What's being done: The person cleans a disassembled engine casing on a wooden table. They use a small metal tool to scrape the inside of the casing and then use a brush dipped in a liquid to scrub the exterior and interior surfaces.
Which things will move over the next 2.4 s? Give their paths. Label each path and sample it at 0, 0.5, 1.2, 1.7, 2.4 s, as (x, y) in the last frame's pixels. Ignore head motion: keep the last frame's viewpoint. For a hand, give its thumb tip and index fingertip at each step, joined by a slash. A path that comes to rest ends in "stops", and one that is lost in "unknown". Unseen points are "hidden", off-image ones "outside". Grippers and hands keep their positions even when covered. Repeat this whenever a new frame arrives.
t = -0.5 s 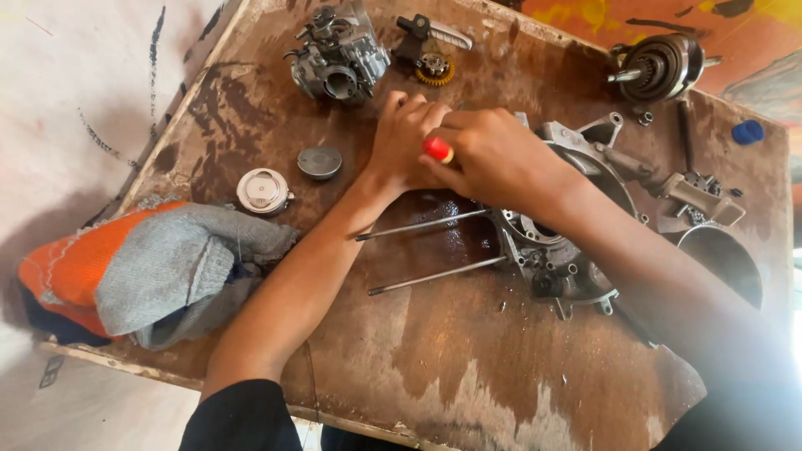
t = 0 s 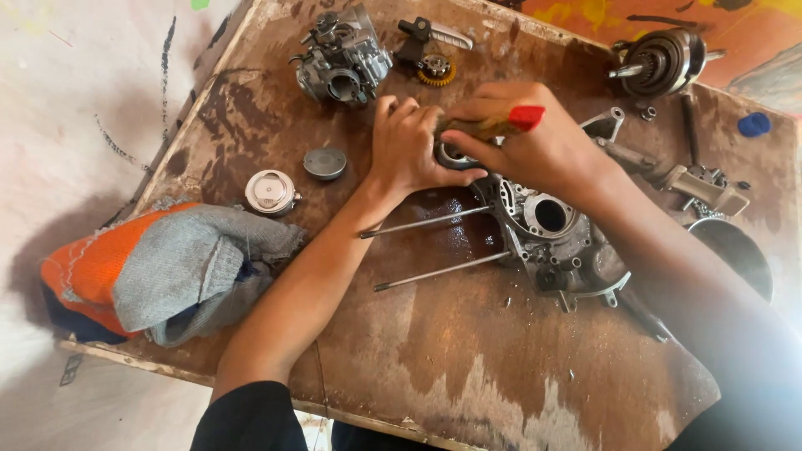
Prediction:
wooden-handled brush with red tip: (499, 124) (508, 198) (556, 207) (593, 189) (585, 162)
right hand: (460, 145)/(466, 128) (500, 179)/(490, 165) (531, 210)/(516, 188) (543, 200)/(537, 180) (551, 183)/(557, 174)

